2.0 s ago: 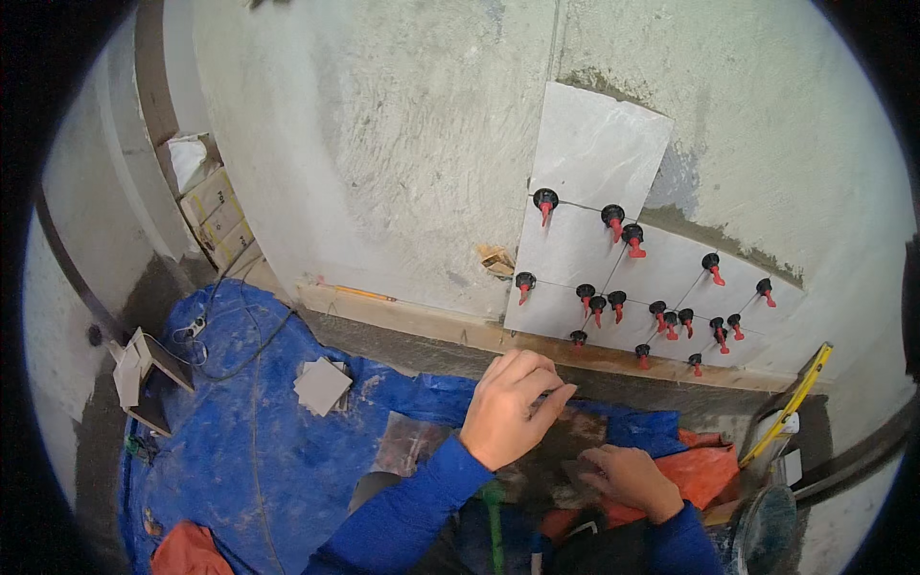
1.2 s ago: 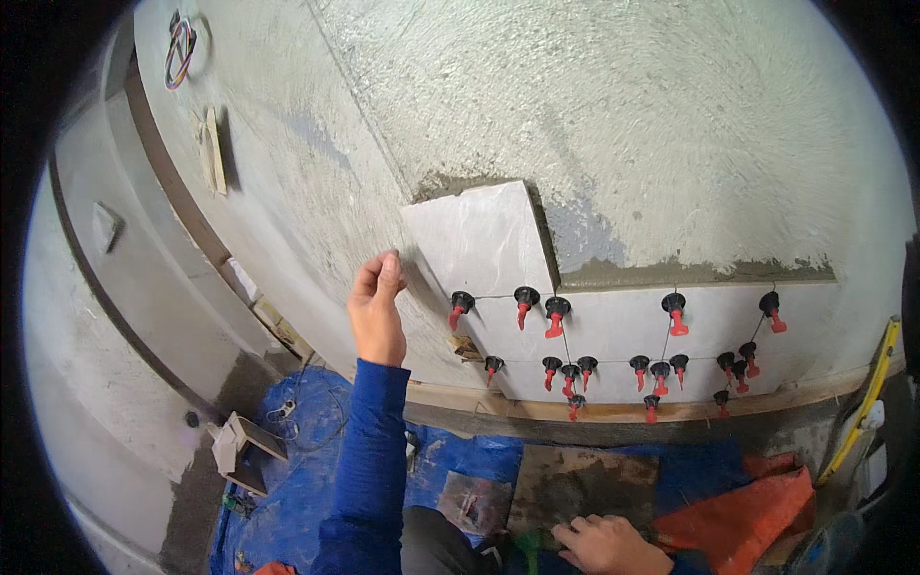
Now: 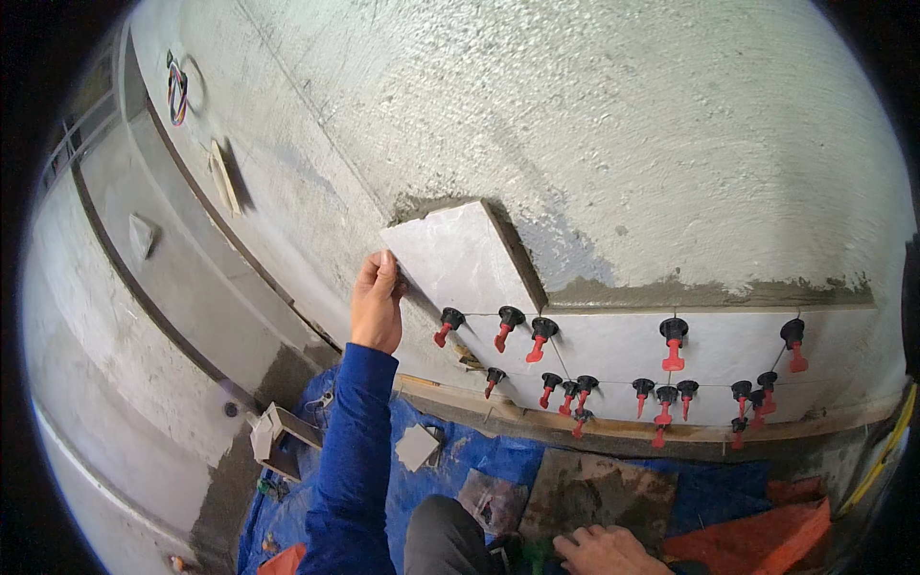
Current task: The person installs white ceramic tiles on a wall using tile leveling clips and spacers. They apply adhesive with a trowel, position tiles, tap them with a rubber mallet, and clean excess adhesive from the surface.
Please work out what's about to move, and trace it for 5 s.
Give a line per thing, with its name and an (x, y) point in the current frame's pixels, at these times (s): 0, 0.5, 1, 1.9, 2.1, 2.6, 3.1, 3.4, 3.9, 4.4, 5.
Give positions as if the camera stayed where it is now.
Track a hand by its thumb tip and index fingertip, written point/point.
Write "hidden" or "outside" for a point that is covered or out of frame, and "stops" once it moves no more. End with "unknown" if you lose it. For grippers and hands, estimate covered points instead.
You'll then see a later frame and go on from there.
left hand: (386, 254)/(394, 260) (408, 261)/(401, 255) (416, 252)/(408, 246) (526, 479)/(530, 457) (537, 490)/(542, 467) (549, 507)/(557, 481) (537, 507)/(544, 479) (531, 504)/(539, 478) (531, 506)/(540, 481) (527, 503)/(530, 481) (517, 479)/(516, 463)
right hand: (567, 566)/(564, 544) outside/(554, 559) outside/(559, 574) (576, 571)/(587, 551) (584, 567)/(595, 547) (584, 566)/(596, 541) (575, 561)/(582, 538) (570, 559)/(575, 540) (557, 554)/(565, 533) (567, 566)/(576, 549) (571, 564)/(579, 547)

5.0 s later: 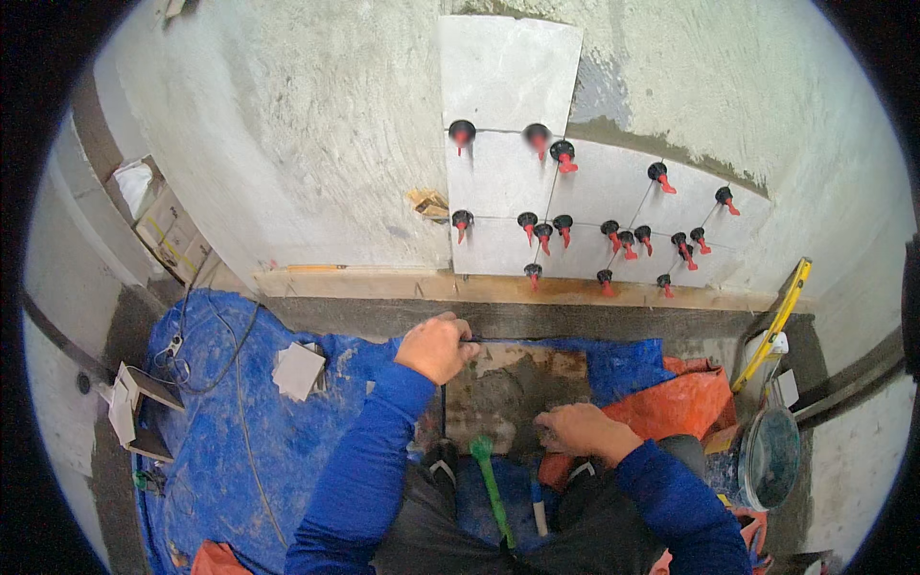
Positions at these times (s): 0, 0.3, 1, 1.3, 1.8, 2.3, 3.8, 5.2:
green rubber mallet: (492, 489) (492, 489) (489, 484) (487, 461) (684, 180) (651, 164) (638, 146) (632, 144)
left hand: (476, 352)/(466, 338) (473, 352)/(463, 339) (467, 352)/(458, 336) (465, 338)/(453, 327) (464, 313)/(450, 306) (484, 320)/(471, 310) (435, 229)/(431, 216) (457, 172)/(439, 133)
right hand: (544, 443)/(542, 424) (527, 466)/(533, 455) (476, 495)/(493, 487) (479, 478)/(494, 479) (645, 216)/(659, 178) (630, 180)/(639, 142) (624, 167)/(632, 131) (629, 163)/(636, 133)

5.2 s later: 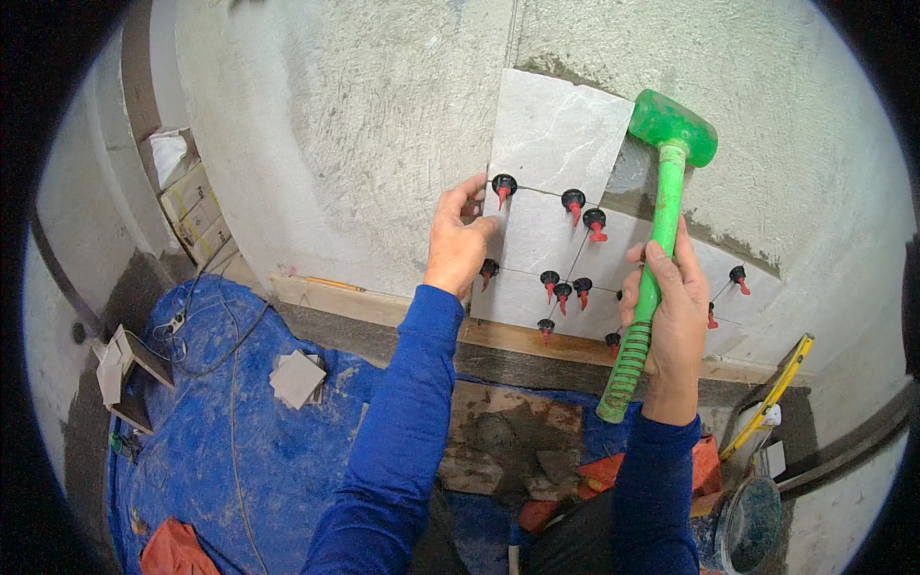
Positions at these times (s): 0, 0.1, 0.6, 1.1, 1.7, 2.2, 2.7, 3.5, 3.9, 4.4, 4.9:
green rubber mallet: (664, 230) (665, 230) (660, 233) (660, 235) (684, 231) (647, 218) (461, 20) (335, 135) (338, 161) (336, 170) (330, 171)
left hand: (491, 221)/(480, 179) (491, 222)/(480, 180) (491, 226)/(479, 182) (489, 225)/(478, 179) (495, 224)/(483, 183) (500, 219)/(496, 184) (507, 217)/(498, 194) stops
right hand: (657, 243)/(666, 211) (657, 243)/(666, 210) (651, 244)/(665, 209) (650, 248)/(665, 209) (672, 254)/(689, 221) (621, 265)/(661, 205) (449, 87)/(466, 31) (348, 163)/(350, 133) (352, 186)/(353, 159) stops

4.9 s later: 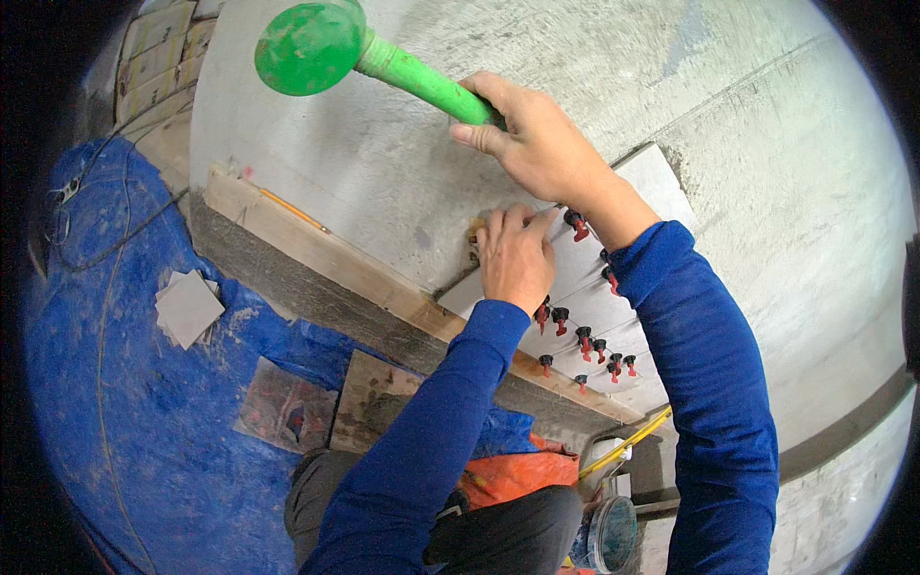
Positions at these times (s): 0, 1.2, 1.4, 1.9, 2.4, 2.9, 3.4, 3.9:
green rubber mallet: (438, 93) (682, 339) (679, 337) (671, 337) (662, 336) (677, 346) (701, 382) (421, 465)
left hand: (541, 242)/(549, 213) (509, 223)/(507, 195) (516, 225)/(515, 192) (524, 230)/(523, 200) (524, 227)/(525, 200) (509, 212)/(505, 187) (545, 193)/(525, 184) (445, 325)/(454, 345)
right hand: (457, 137)/(465, 105) (644, 344)/(644, 326) (641, 345)/(650, 323) (644, 344)/(651, 321) (635, 340)/(641, 317) (639, 340)/(642, 311) (649, 360)/(647, 339) (398, 475)/(414, 452)

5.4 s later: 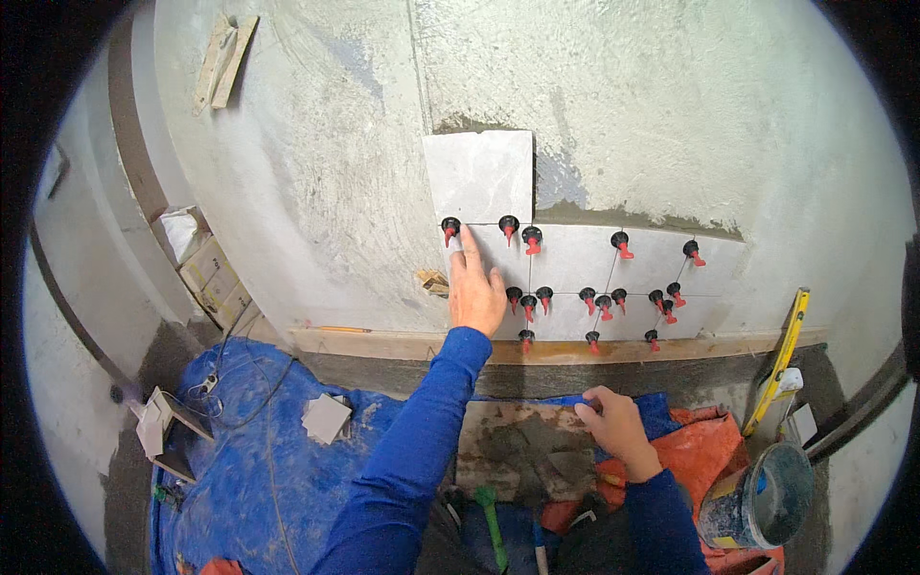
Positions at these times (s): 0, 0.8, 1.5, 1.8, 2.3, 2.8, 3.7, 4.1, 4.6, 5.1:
small thin metal blade: hidden hidden (635, 473) (624, 452) (608, 427) (579, 384) (507, 236) (508, 233) (494, 234) (479, 235)
left hand: (492, 274)/(459, 227) (494, 272)/(481, 230) (491, 411)/(492, 404) (491, 418)/(488, 411) (499, 421)/(500, 411) (518, 413)/(515, 410) (493, 407)/(486, 394) stops
right hand: (574, 407)/(582, 390) (568, 421)/(573, 407) (630, 478)/(631, 481) (625, 461)/(629, 459) (624, 460)/(627, 454) (587, 386)/(592, 387) (504, 248)/(509, 250) (506, 241)/(511, 244) (490, 241)/(493, 244) (481, 244)/(486, 247)

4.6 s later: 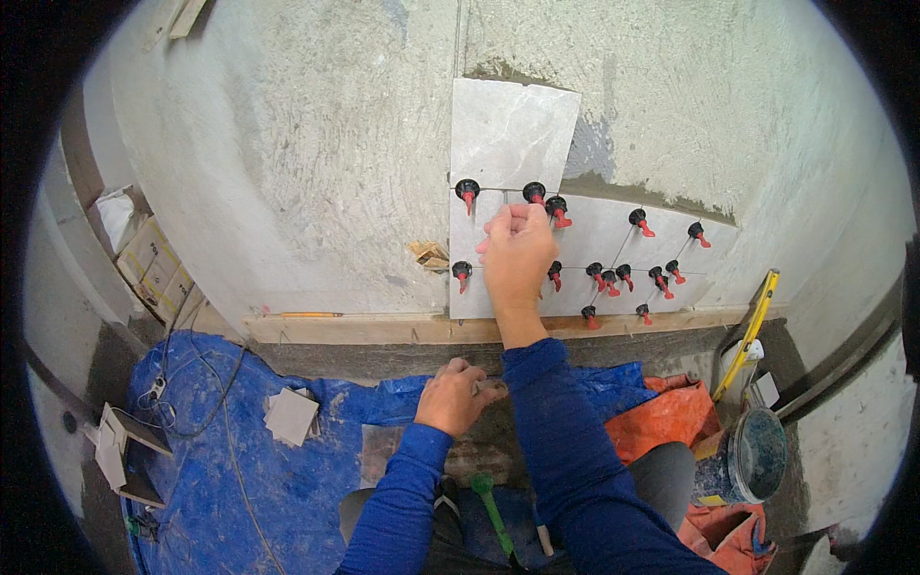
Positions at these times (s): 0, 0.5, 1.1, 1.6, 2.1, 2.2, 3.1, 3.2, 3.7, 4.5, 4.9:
small thin metal blade: (506, 201) (489, 202) (491, 200) (522, 201) (524, 328) (520, 353) (571, 425) (565, 422) (527, 403) (435, 354) hidden
left hand: (490, 392)/(479, 377) (491, 394)/(480, 379) (494, 393)/(484, 376) (495, 392)/(483, 375) (483, 372)/(478, 370) (484, 368)/(482, 362) (494, 395)/(498, 389) (495, 395)/(499, 390) (495, 396)/(493, 391) (539, 425)/(523, 411) (547, 422)/(538, 403)
right hand: (505, 209)/(506, 213) (495, 213)/(497, 216) (496, 205)/(502, 206) (521, 211)/(527, 214) (534, 344)/(533, 343) (532, 363)/(532, 361) (577, 419)/(578, 420) (574, 442)/(577, 438) (597, 437)/(598, 437) (457, 357)/(455, 350) (402, 313)/(399, 307)

